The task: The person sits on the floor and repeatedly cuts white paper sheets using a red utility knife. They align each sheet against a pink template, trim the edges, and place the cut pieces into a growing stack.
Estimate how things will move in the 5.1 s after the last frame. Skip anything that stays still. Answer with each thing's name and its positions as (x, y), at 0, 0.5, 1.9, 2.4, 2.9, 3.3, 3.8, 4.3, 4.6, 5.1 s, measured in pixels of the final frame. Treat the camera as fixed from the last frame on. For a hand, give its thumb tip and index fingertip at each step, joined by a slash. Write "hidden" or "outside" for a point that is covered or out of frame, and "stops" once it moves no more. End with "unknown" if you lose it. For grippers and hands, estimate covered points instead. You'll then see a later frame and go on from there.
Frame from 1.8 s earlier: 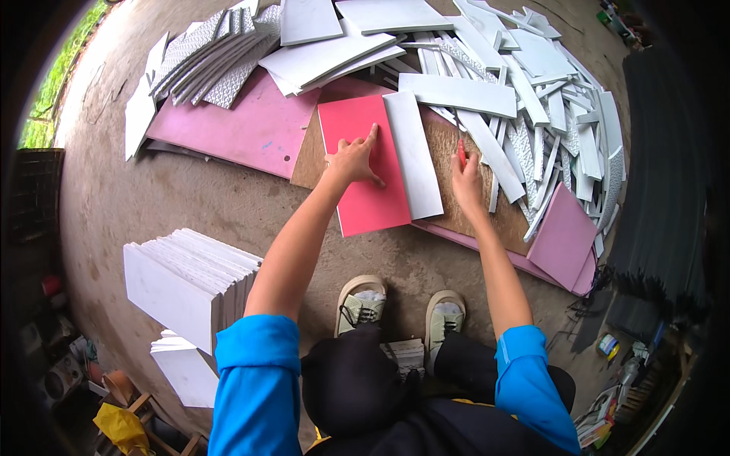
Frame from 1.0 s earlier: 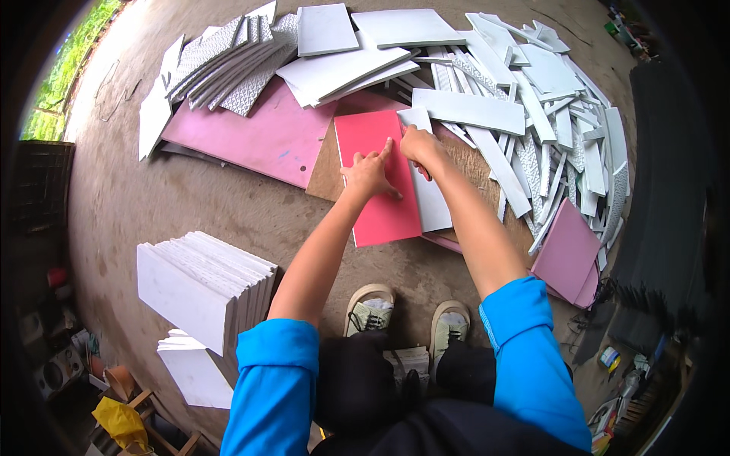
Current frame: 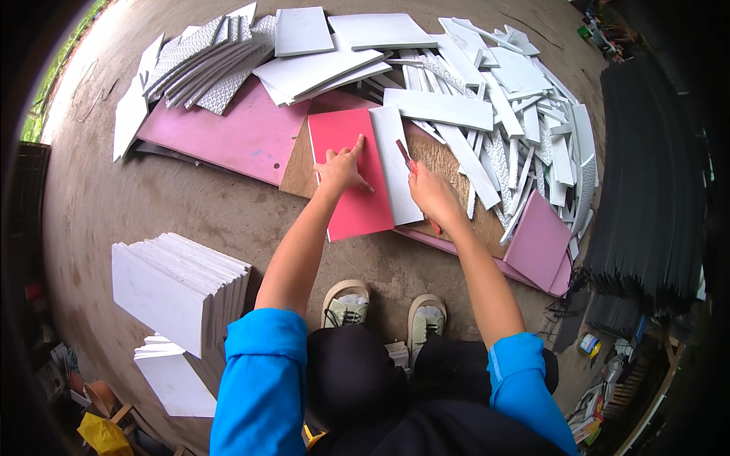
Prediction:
pink-red rectangular template: (351, 173) (350, 173) (353, 174) (351, 173) (352, 174) (354, 171) (350, 163) (302, 174) (312, 180) (312, 180)
red utility knife: (416, 182) (382, 140) (393, 138) (384, 146) (406, 247) (442, 240) (426, 157) (451, 133) (522, 135) (531, 158)
white foam sheet: (395, 166) (395, 166) (395, 166) (395, 166) (395, 166) (400, 163) (380, 132) (383, 134) (456, 132) (538, 241)
left hand: (369, 195)/(361, 135) (369, 199)/(362, 139) (370, 197)/(363, 137) (370, 197)/(363, 137) (367, 193)/(360, 133) (375, 187)/(358, 153) (393, 192)/(380, 159) (340, 177)/(316, 156) (342, 80)/(309, 46) (469, 108)/(460, 87)
right hand: (412, 174)/(421, 173) (376, 130)/(382, 127) (389, 137)/(399, 138) (376, 125)/(383, 124) (404, 241)/(408, 240) (432, 227)/(436, 241) (413, 153)/(427, 151) (432, 135)/(447, 129) (497, 135)/(513, 131) (524, 150)/(527, 155)

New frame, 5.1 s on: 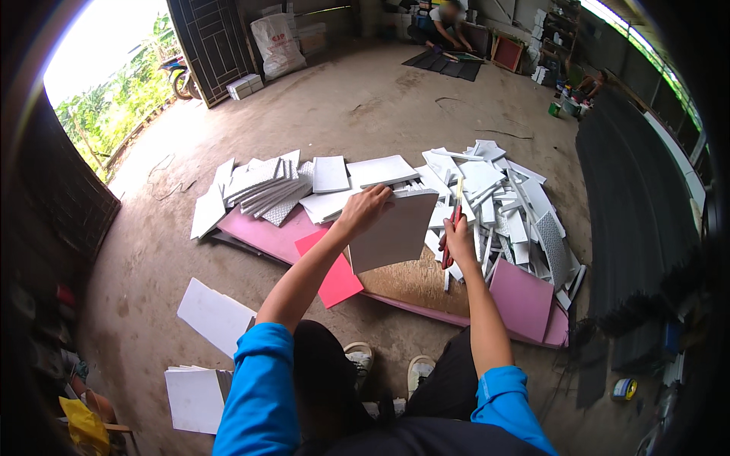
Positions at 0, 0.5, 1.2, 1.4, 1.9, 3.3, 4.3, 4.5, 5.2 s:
red utility knife: (453, 226) (422, 229) (422, 227) (422, 227) (420, 240) (406, 298) (469, 217) (416, 255) (398, 264)
white foam sheet: (391, 231) (395, 240) (395, 237) (396, 237) (394, 241) (388, 229) (378, 241) (356, 244) (238, 269)
left hand: (392, 205)/(387, 196) (396, 218)/(394, 207) (403, 212)/(401, 204) (404, 212)/(401, 203) (405, 223)/(401, 212) (409, 215)/(399, 209) (343, 212)/(332, 208) (316, 249)/(310, 248) (249, 308)/(236, 303)
right hand: (444, 221)/(451, 225) (415, 229)/(421, 233) (417, 232)/(423, 236) (416, 233)/(423, 237) (416, 234)/(421, 238) (401, 297)/(408, 300) (463, 225)/(471, 224) (414, 261)/(419, 252) (275, 273)/(279, 258)

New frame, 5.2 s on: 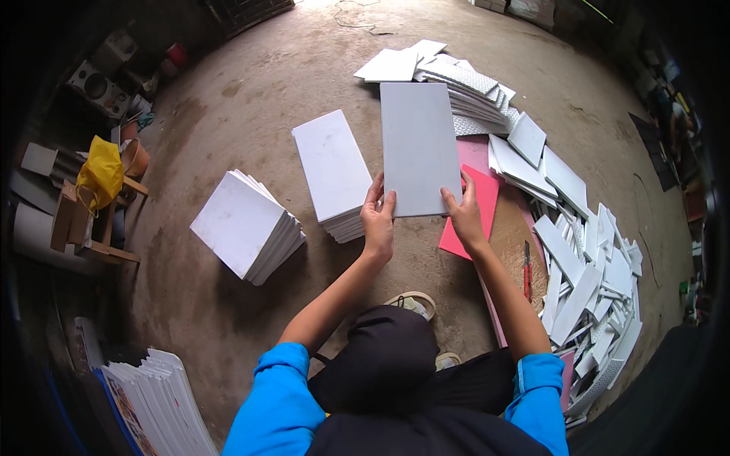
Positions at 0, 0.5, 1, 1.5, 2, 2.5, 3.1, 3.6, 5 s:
pink-red rectangular template: (472, 212) (472, 212) (472, 212) (472, 212) (472, 212) (472, 212) (472, 212) (470, 214) (498, 238)
white foam sheet: (420, 148) (331, 164) stops
white foam sheet: (520, 168) (520, 168) (520, 168) (520, 168) (526, 167) (499, 234) (511, 223) (520, 251) (498, 239)
left hand: (393, 192)/(380, 174) (333, 204)/(310, 191) (338, 205)/(323, 183) (475, 201)/(483, 193) (495, 174)/(492, 170) (485, 198)/(485, 195) (482, 208)/(480, 206) (457, 215)/(445, 200) (464, 267)/(467, 235)
right hand: (447, 185)/(458, 173) (366, 192)/(382, 169) (365, 193)/(384, 172) (506, 187)/(512, 180) (528, 182)/(526, 170) (538, 224)/(549, 209) (548, 258)/(572, 253) (539, 267)/(556, 256) (514, 245)/(521, 235)

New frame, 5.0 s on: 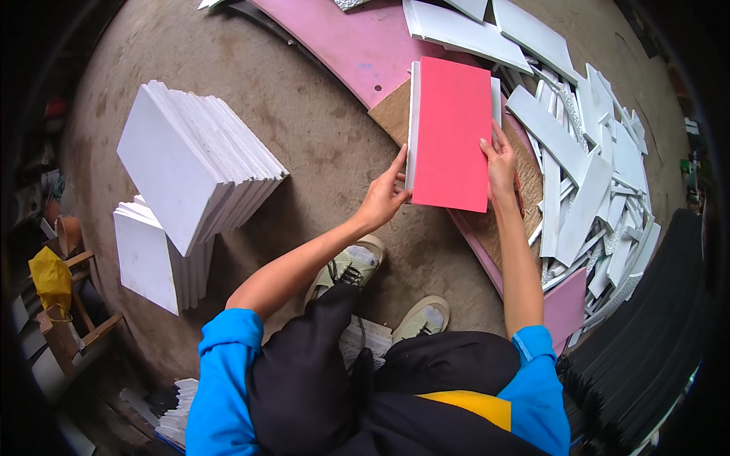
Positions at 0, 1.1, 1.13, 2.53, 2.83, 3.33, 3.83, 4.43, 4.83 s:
pink-red rectangular template: (452, 135) (445, 137) (445, 137) (444, 135) (444, 134) (443, 129) (442, 128) (444, 129) (436, 132)
red utility knife: (518, 192) (518, 192) (518, 192) (518, 192) (518, 192) (518, 192) (518, 192) (512, 168) (518, 159)
left hand: (411, 192)/(403, 144) (409, 216)/(399, 150) (409, 216)/(399, 150) (407, 200)/(413, 145) (408, 199)/(413, 146) (405, 192)/(411, 137) (450, 210)/(466, 149) (454, 185)/(468, 132) (447, 173)/(464, 101)
right hand: (480, 140)/(487, 121) (474, 139)/(483, 119) (473, 139)/(483, 120) (470, 150)/(479, 134) (470, 152)/(479, 125) (468, 145)/(476, 121) (466, 144)/(476, 120) (504, 182)/(517, 170) (503, 166)/(512, 164)

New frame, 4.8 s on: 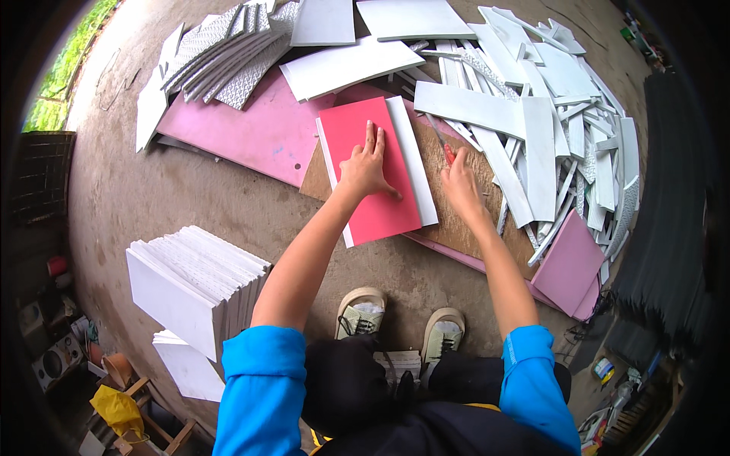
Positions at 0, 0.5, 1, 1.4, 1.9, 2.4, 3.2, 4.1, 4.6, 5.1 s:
pink-red rectangular template: (370, 170) (371, 169) (371, 169) (373, 169) (374, 170) (373, 169) (371, 169) (368, 170) (319, 169) (328, 176)
red utility knife: (449, 154) (399, 121) (426, 199) (434, 246) (434, 260) (429, 143) (424, 205) (438, 184) (490, 176) (573, 199)
white foam sheet: (378, 170) (378, 170) (378, 170) (378, 170) (378, 170) (378, 170) (378, 170) (381, 169) (421, 161) (458, 147)
left hand: (396, 201)/(379, 128) (398, 202)/(382, 128) (398, 197)/(382, 125) (398, 195)/(382, 121) (398, 194)/(382, 121) (396, 197)/(380, 124) (395, 194)/(379, 123) (396, 186)/(381, 151) (359, 158)/(337, 131) (469, 79)/(452, 50)
right hand: (444, 166)/(452, 157) (395, 124)/(405, 123) (422, 189)/(428, 189) (431, 252)/(439, 250) (430, 265)/(439, 262) (426, 153)/(434, 155) (419, 195)/(426, 198) (423, 181)/(436, 182) (466, 174)/(483, 169) (550, 184)/(556, 186)

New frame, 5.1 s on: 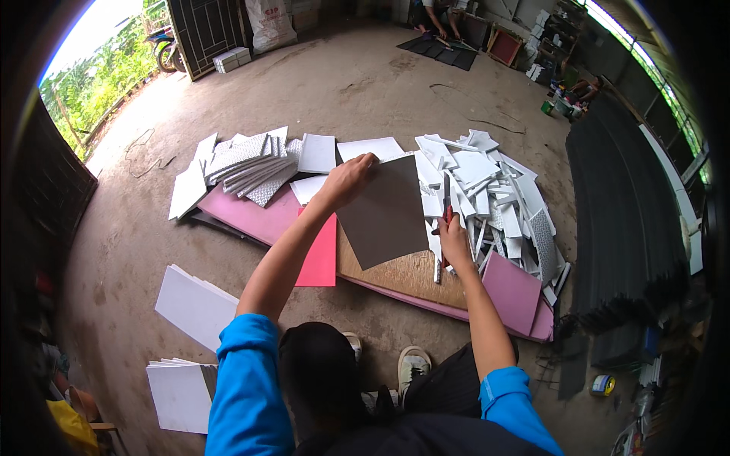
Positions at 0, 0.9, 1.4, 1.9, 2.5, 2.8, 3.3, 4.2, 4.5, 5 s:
red utility knife: (447, 217) (418, 227) (418, 227) (419, 250) (420, 253) (418, 259) (397, 286) (487, 235) (506, 237) (410, 221)
white foam sheet: (382, 211) (383, 240) (380, 241) (380, 243) (381, 237) (380, 240) (383, 233) (433, 203) (457, 230) (373, 253)
narrow white foam strip: hidden hidden hidden hidden hidden hidden hidden (418, 171) (408, 205) (403, 196)
left hand: (377, 173)/(371, 164) (403, 212)/(400, 202) (401, 215)/(399, 203) (400, 218)/(398, 209) (404, 214)/(401, 198) (407, 216)/(402, 204) (408, 213)/(401, 203) (375, 188)/(376, 194) (378, 200)/(369, 214) (301, 259)/(281, 252)
right hand: (437, 218)/(446, 222) (415, 230)/(423, 232) (415, 231)/(422, 235) (414, 236)/(414, 242) (415, 240)/(416, 250) (410, 244)/(412, 251) (393, 283)/(397, 285) (480, 221)/(487, 224) (499, 224)/(505, 225) (400, 221)/(406, 218)

